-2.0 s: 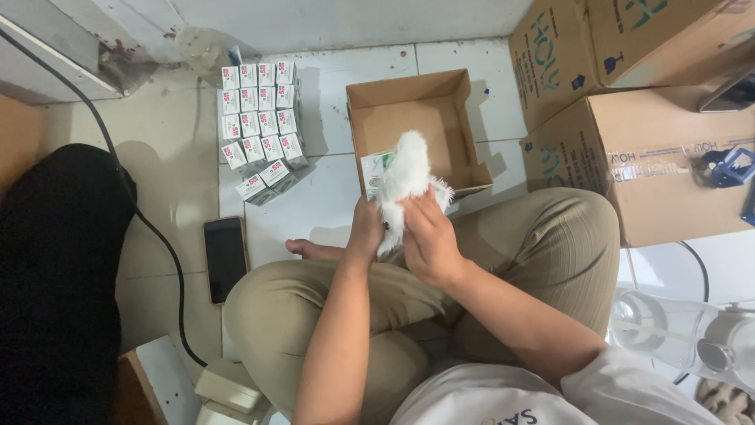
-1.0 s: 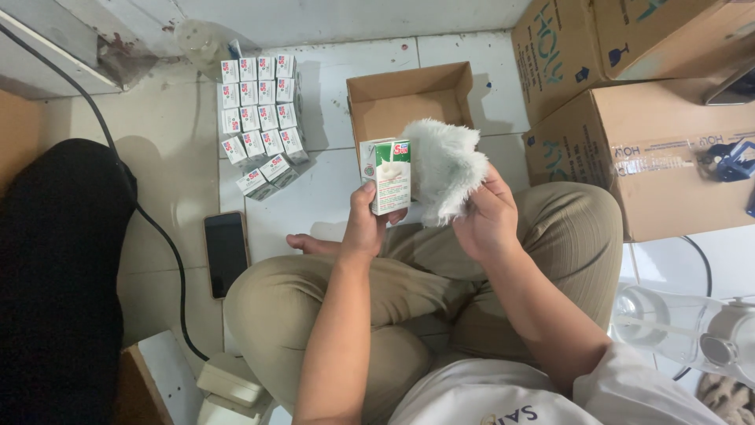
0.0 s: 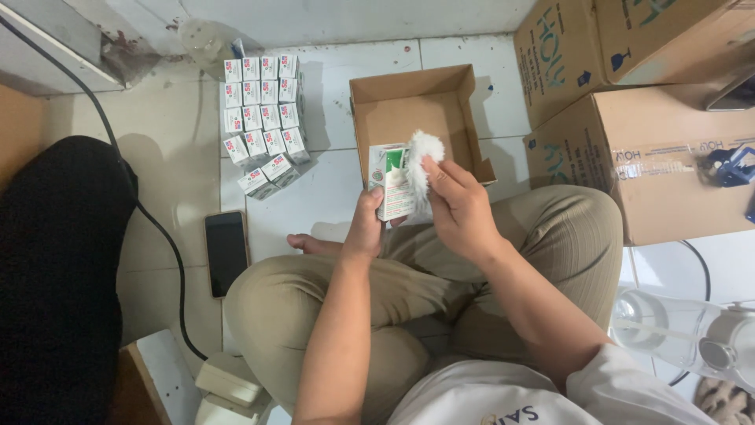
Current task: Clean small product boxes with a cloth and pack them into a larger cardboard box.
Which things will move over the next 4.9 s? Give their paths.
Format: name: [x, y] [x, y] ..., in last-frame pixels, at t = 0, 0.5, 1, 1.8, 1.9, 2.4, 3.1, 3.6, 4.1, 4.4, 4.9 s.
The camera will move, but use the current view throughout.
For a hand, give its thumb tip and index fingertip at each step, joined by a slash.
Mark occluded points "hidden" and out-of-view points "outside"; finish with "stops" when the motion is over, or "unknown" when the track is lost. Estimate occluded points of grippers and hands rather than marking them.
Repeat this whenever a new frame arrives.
small green and white carton: [390, 181] [383, 169] [383, 169] [384, 169] [387, 170] [386, 168] [378, 163] [387, 173] stops
fluffy white cloth: [422, 169] [414, 200] [409, 194] [412, 196] [414, 200] [409, 207] [398, 204] [414, 171] [408, 180] [408, 179] [410, 161]
left hand: [380, 187]/[403, 196] [370, 177]/[393, 182] [380, 181]/[396, 183] [385, 177]/[396, 186] [386, 173]/[399, 181] [381, 174]/[394, 178] [371, 161]/[387, 175] [392, 178]/[402, 193] [385, 173]/[397, 192] [383, 170]/[400, 190] [379, 177]/[395, 185]
right hand: [434, 184]/[419, 158] [417, 221]/[401, 211] [418, 211]/[393, 192] [416, 214]/[402, 193] [418, 222]/[402, 201] [412, 222]/[400, 212] [408, 222]/[387, 201] [423, 195]/[404, 165] [415, 201]/[398, 180] [418, 207]/[403, 180] [422, 191]/[403, 152]

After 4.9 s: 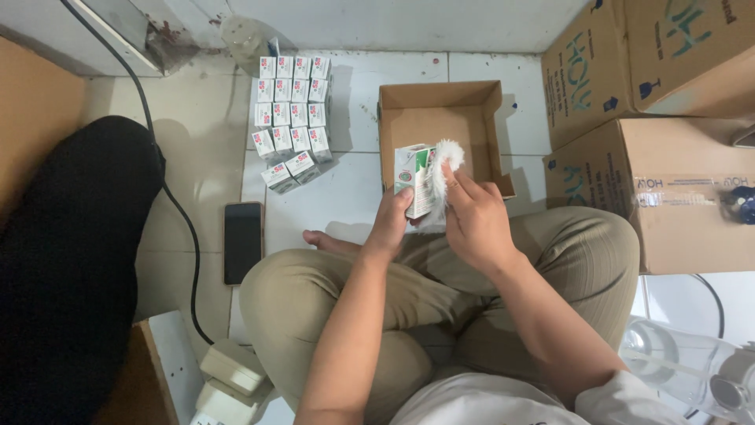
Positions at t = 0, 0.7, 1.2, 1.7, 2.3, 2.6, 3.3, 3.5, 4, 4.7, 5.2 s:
small green and white carton: [414, 179] [416, 183] [409, 176] [410, 174] [408, 176] [397, 176] [423, 181] [423, 185] [426, 188] [423, 181] [432, 188]
fluffy white cloth: [445, 172] [446, 168] [435, 202] [433, 202] [475, 208] [488, 199] [458, 192] [452, 191] [449, 197] [440, 204] [454, 197]
left hand: [412, 185]/[425, 195] [415, 186]/[427, 201] [407, 187]/[414, 202] [404, 186]/[420, 191] [389, 182]/[418, 177] [380, 187]/[407, 182] [426, 194]/[436, 196] [420, 197]/[442, 200] [427, 196]/[439, 201] [421, 192]/[435, 202] [432, 198]/[439, 205]
right hand: [454, 203]/[440, 162] [456, 202]/[440, 159] [443, 227]/[428, 218] [443, 230]/[424, 218] [515, 212]/[512, 176] [522, 208]/[517, 174] [456, 218]/[461, 192] [448, 216]/[441, 191] [444, 209]/[466, 181] [432, 210]/[431, 196] [472, 173]/[443, 190]

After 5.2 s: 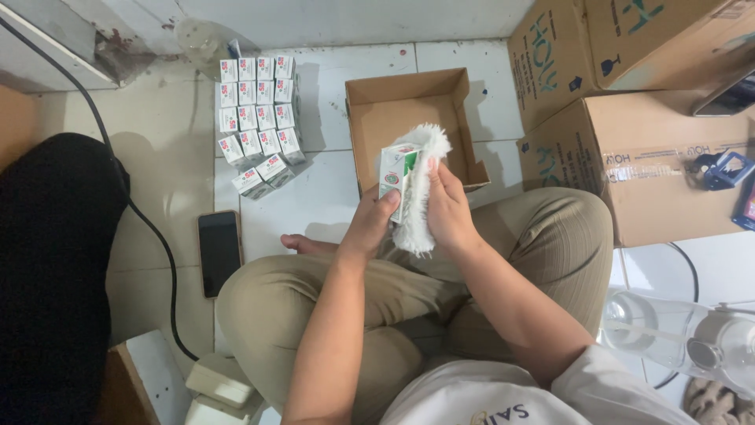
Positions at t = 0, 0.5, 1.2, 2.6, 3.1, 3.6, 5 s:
small green and white carton: [398, 179] [409, 191] [416, 185] [401, 179] [399, 180] [391, 175] [384, 169]
fluffy white cloth: [420, 187] [440, 188] [447, 177] [445, 159] [413, 167] [411, 175] [405, 162]
left hand: [397, 189]/[407, 195] [380, 184]/[415, 196] [381, 172]/[412, 186] [374, 176]/[420, 196] [386, 186]/[416, 188] [378, 175]/[410, 196] [396, 164]/[401, 180]
right hand: [435, 161]/[410, 180] [447, 170]/[427, 182] [456, 166]/[442, 147] [473, 129]/[454, 124] [412, 151]/[396, 147] [406, 181]/[398, 151] [404, 156]/[412, 129]

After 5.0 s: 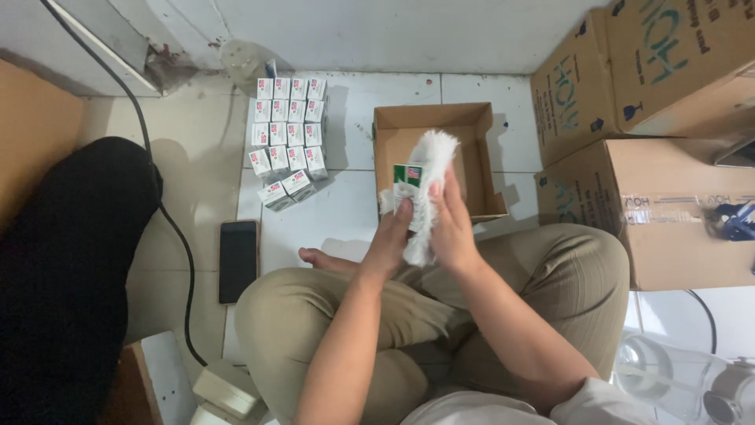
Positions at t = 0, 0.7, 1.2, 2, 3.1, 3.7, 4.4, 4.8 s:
small green and white carton: [407, 191] [404, 197] [385, 180] [413, 200] [406, 192] [414, 205] [414, 207] [409, 201]
fluffy white cloth: [429, 187] [465, 163] [440, 222] [448, 192] [461, 186] [439, 182] stops
left hand: [421, 188]/[422, 203] [380, 195]/[424, 218] [364, 184]/[404, 190] [418, 211]/[420, 225] [394, 196]/[413, 228] [410, 205]/[418, 238] [412, 206]/[421, 242] [402, 197]/[418, 232]
right hand: [430, 181]/[438, 156] [501, 163]/[487, 146] [468, 236]/[456, 229] [451, 202]/[444, 195] [473, 183]/[469, 177] [438, 189]/[443, 182] [440, 187]/[449, 184] [437, 193]/[445, 190]

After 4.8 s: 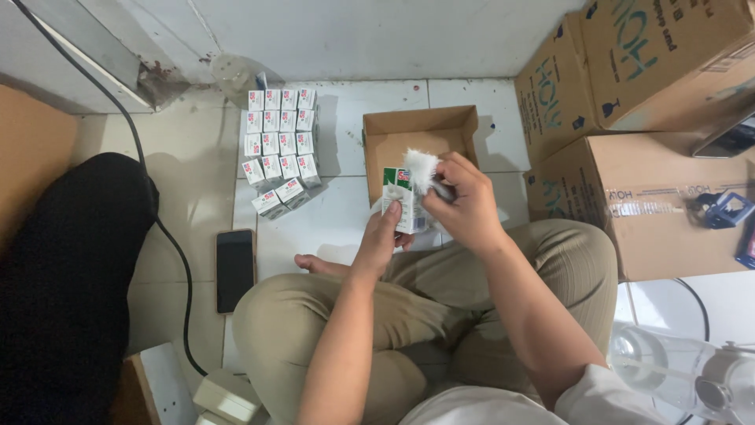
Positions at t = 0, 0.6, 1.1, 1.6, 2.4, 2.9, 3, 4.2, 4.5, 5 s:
small green and white carton: [401, 199] [401, 198] [409, 203] [402, 201] [410, 206] [413, 209] [412, 208] [389, 187] stops
fluffy white cloth: [425, 177] [424, 176] [430, 176] [422, 179] [432, 179] [432, 182] [432, 180] [450, 165] [409, 192] [412, 188]
left hand: [394, 197]/[412, 230] [391, 196]/[412, 233] [399, 200]/[414, 244] [388, 194]/[414, 235] [397, 200]/[420, 236] [401, 205]/[420, 244] [399, 204]/[420, 244] [371, 184]/[406, 219] [378, 189]/[400, 220] [391, 190]/[405, 212]
right hand: [428, 191]/[435, 187] [426, 188]/[431, 185] [428, 179]/[440, 182] [425, 190]/[436, 185] [434, 186]/[444, 184] [419, 188]/[443, 182] [419, 186]/[444, 180] [480, 168]/[470, 176] [409, 220]/[419, 229] [407, 217]/[406, 181]

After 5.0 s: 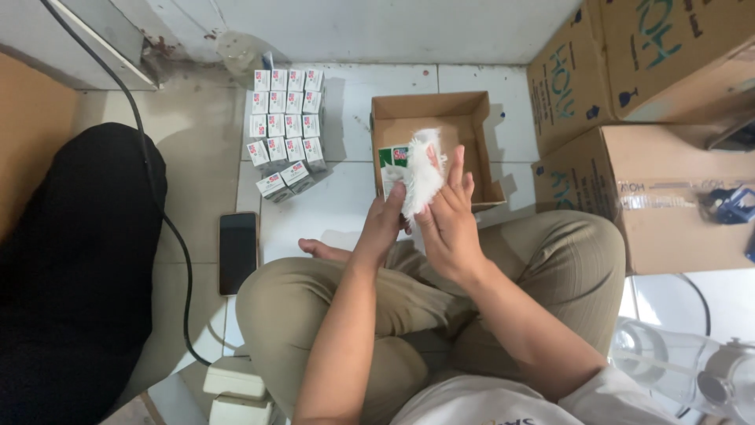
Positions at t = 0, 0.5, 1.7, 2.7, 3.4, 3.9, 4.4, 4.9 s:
small green and white carton: [394, 175] [385, 167] [397, 172] [402, 175] [427, 195] [416, 203] [430, 195] [417, 227]
fluffy white cloth: [422, 177] [410, 181] [425, 173] [469, 178] [437, 158] [426, 163] [446, 149] [430, 171]
left hand: [400, 179]/[412, 202] [406, 172]/[409, 194] [403, 172]/[422, 197] [370, 171]/[408, 216] [414, 181]/[443, 217] [404, 191]/[432, 201] [409, 185]/[442, 201] [405, 197]/[433, 209]
right hand: [416, 206]/[416, 170] [397, 222]/[406, 185] [422, 201]/[417, 176] [506, 181]/[481, 160] [449, 171]/[450, 148] [413, 176]/[429, 150] [487, 146]/[442, 152] [417, 196]/[470, 140]

